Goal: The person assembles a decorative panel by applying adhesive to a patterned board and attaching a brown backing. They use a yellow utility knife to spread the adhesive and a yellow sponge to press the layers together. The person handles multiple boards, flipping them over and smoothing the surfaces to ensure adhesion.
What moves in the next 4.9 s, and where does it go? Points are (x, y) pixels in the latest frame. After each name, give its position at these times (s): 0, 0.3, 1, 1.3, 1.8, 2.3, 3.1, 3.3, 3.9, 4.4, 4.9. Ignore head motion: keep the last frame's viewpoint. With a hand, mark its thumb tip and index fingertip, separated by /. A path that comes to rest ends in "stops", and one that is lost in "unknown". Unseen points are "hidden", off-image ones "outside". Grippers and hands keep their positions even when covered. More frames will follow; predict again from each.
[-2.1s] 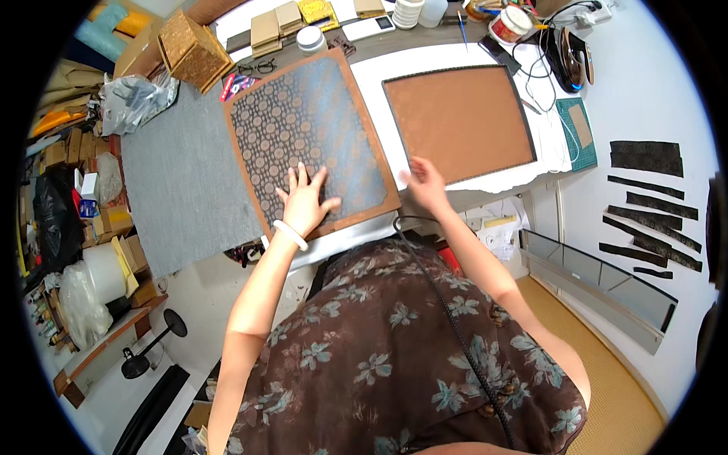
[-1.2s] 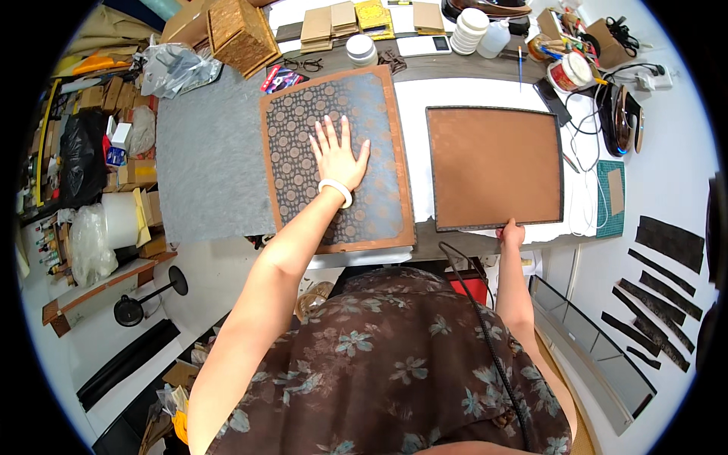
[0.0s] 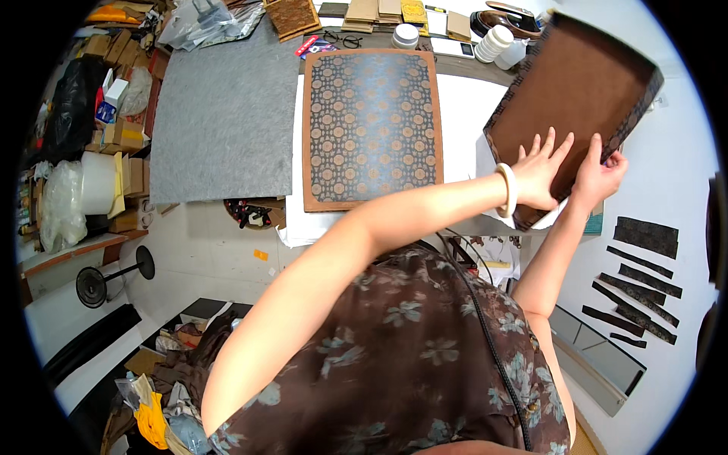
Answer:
patterned box lid with brown lining: (572, 111) (518, 62) (410, 125) (380, 134) (374, 134) (376, 127) (377, 126) (332, 109) (218, 143) (223, 134) (223, 134)
left hand: (558, 206)/(565, 132) (582, 169)/(574, 110) (326, 92)/(346, 77) (308, 105)/(314, 103) (301, 131)/(312, 132) (300, 126)/(314, 127) (303, 119)/(308, 123) (254, 115)/(258, 124) (184, 171)/(185, 179) (358, 114)/(347, 89) (360, 116)/(350, 90)
right hand: (596, 136)/(605, 153) (541, 114)/(563, 107) (498, 117)/(488, 126) (460, 139)/(457, 146) (447, 161)/(446, 163) (449, 156)/(443, 161) (449, 154)/(445, 156) (417, 137)/(419, 127) (252, 144)/(267, 122) (396, 100)/(408, 77) (394, 100)/(407, 82)

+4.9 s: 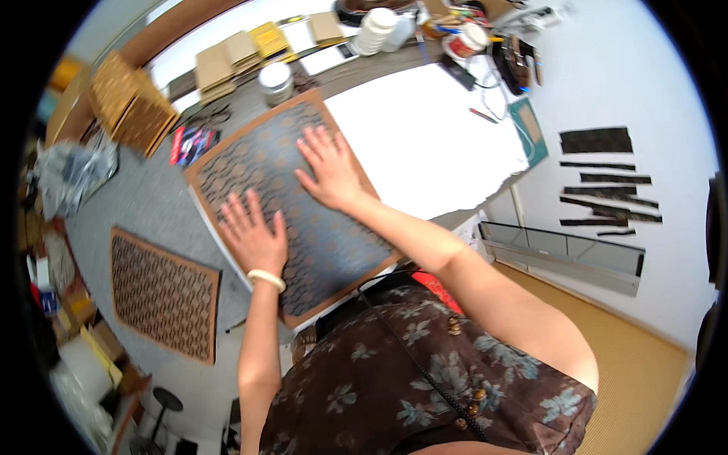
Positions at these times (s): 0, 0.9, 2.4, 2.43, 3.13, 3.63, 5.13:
deep patterned display box: (293, 207) (293, 207) (311, 200) (314, 196) (399, 167) (406, 148) hidden
patterned panel with padded brown back: (293, 205) (293, 205) (316, 191) (319, 187) (409, 158) (412, 137) hidden
yellow-handled mini iron: hidden (483, 38) (375, 129) (383, 128) (478, 153) (417, 51) (388, 48)
left hand: (275, 212)/(248, 191) (264, 227)/(243, 201) (214, 210)/(228, 202) (217, 206)/(231, 198) (334, 109)/(336, 118) (386, 113)/(366, 88) unknown
right hand: (298, 173)/(301, 142) (479, 42)/(484, 43) (377, 143)/(367, 154) (384, 144)/(373, 153) (477, 162)/(463, 163) (431, 53)/(429, 50) (398, 45)/(394, 41)

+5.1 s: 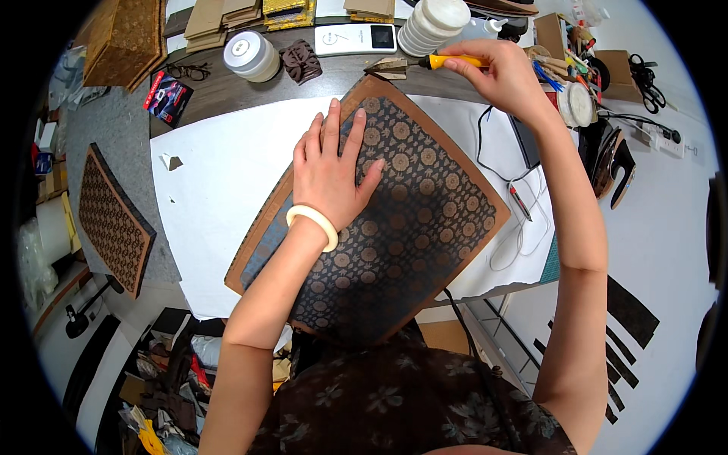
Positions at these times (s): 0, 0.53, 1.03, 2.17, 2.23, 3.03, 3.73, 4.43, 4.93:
deep patterned display box: hidden (368, 214) (369, 209) (375, 190) (375, 190) (372, 192) (353, 167) hidden hidden
patterned panel with padded brown back: hidden (370, 211) (370, 206) (377, 189) (377, 188) (375, 190) (368, 171) hidden hidden
yellow-handled mini iron: (431, 61) (433, 63) (437, 62) (440, 55) (439, 54) (427, 51) (393, 38) (395, 43) (399, 50)
right hand: (448, 63)/(448, 54) (449, 65)/(449, 58) (457, 66)/(455, 59) (457, 61)/(456, 85) (455, 63)/(457, 88) (445, 57)/(462, 80) (445, 49)/(459, 65) (461, 53)/(457, 43) (463, 57)/(460, 56)

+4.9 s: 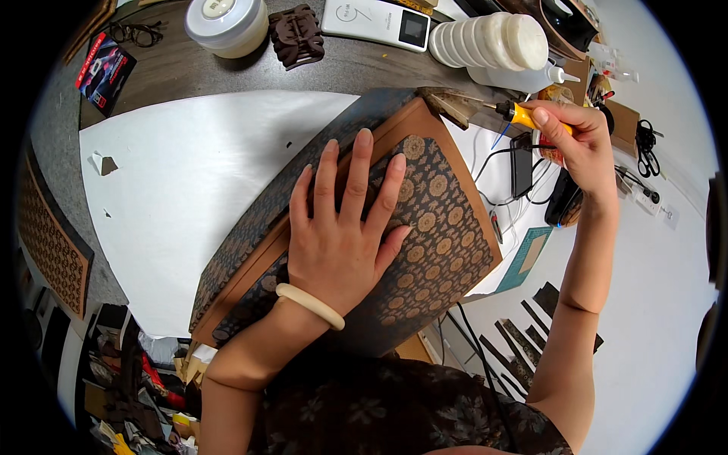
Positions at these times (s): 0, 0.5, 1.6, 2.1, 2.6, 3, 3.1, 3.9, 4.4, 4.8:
deep patterned display box: hidden hidden (389, 250) (417, 290) (363, 254) (358, 256) (361, 258) (268, 260) (274, 247) (275, 249)
patterned panel with padded brown back: hidden hidden (398, 254) (426, 296) (366, 258) (364, 263) (367, 265) (265, 271) (273, 256) (274, 258)
yellow-handled mini iron: (510, 111) (508, 121) (578, 151) (622, 232) (581, 159) (595, 188) (595, 188) hidden hidden hidden
right hand: (535, 115)/(524, 105) (528, 126)/(517, 121) (526, 127)/(525, 105) (607, 213)/(602, 211) (578, 144)/(570, 144) (475, 245)/(457, 223) (470, 249)/(448, 223) (413, 153)/(370, 136) (378, 253)/(400, 209) (368, 247)/(396, 204)

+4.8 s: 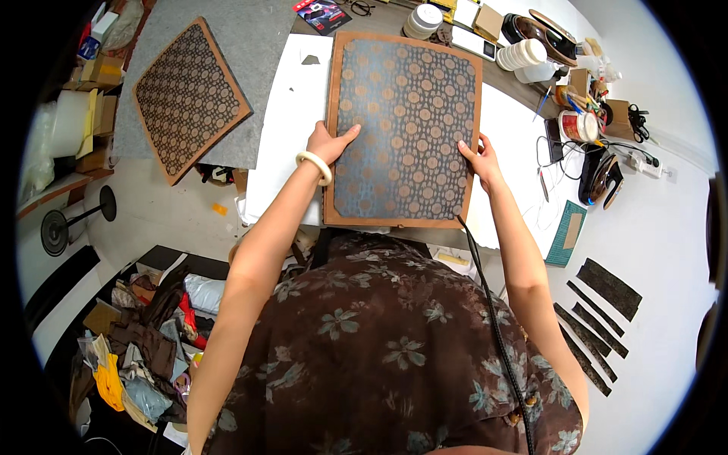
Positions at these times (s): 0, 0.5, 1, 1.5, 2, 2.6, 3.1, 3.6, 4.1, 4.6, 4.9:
deep patterned display box: (404, 133) (418, 145) stops
patterned panel with padded brown back: (406, 131) (404, 141) (405, 147) (401, 146) (461, 186) (494, 233) (480, 225) (484, 231) (531, 217) (462, 167) (462, 160)
left hand: (356, 129)/(328, 127) (297, 155)/(298, 155) (310, 210)/(319, 220) (370, 217)/(361, 192) (362, 256)/(358, 238) (417, 242)/(417, 220) (395, 216)/(403, 214) (409, 239)/(409, 234) (500, 183)/(510, 176) (451, 76)/(462, 56) (455, 27)/(467, 38)
right hand: (459, 143)/(474, 133) (443, 188)/(450, 181) (403, 226)/(408, 225) (453, 209)/(467, 189) (530, 182)/(542, 154) (565, 230)/(566, 203) (560, 227)/(561, 203) (569, 234)/(562, 203) (552, 248)/(554, 238) (471, 250)/(499, 233) (473, 258)/(494, 222)

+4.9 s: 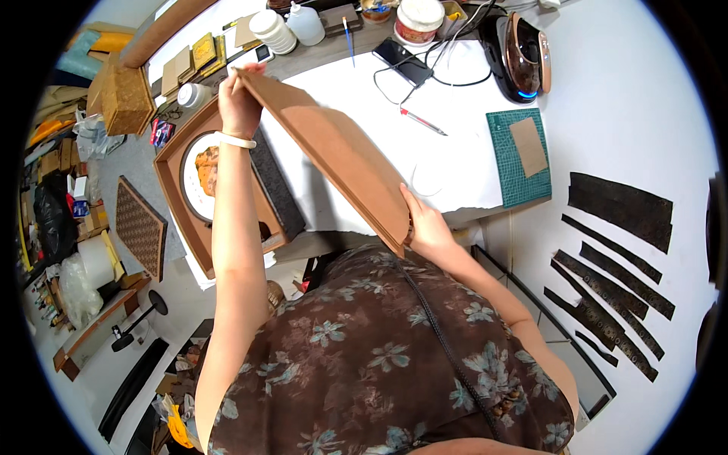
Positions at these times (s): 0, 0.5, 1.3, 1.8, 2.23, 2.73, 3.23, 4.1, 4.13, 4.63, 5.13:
patterned panel with padded brown back: (330, 157) (345, 157) (354, 161) (351, 162) (348, 157) (344, 152) (342, 152) (348, 158) (347, 157) (342, 154) (342, 154)
yellow-handled mini iron: hidden hidden (475, 80) (398, 149) (409, 158) (401, 157) (395, 156) (366, 134) (363, 131) (402, 161) (385, 146)
left hand: (231, 75)/(253, 67) (251, 66)/(267, 72) stops
right hand: (405, 232)/(405, 187) (448, 16)/(462, 20) (495, 92)/(477, 94) (430, 142)/(424, 156) (439, 151)/(434, 164) (429, 153)/(428, 162) (426, 155)/(424, 162) (400, 134)/(399, 142) (399, 130)/(397, 138) (431, 156)/(428, 165) (414, 145)/(413, 155)

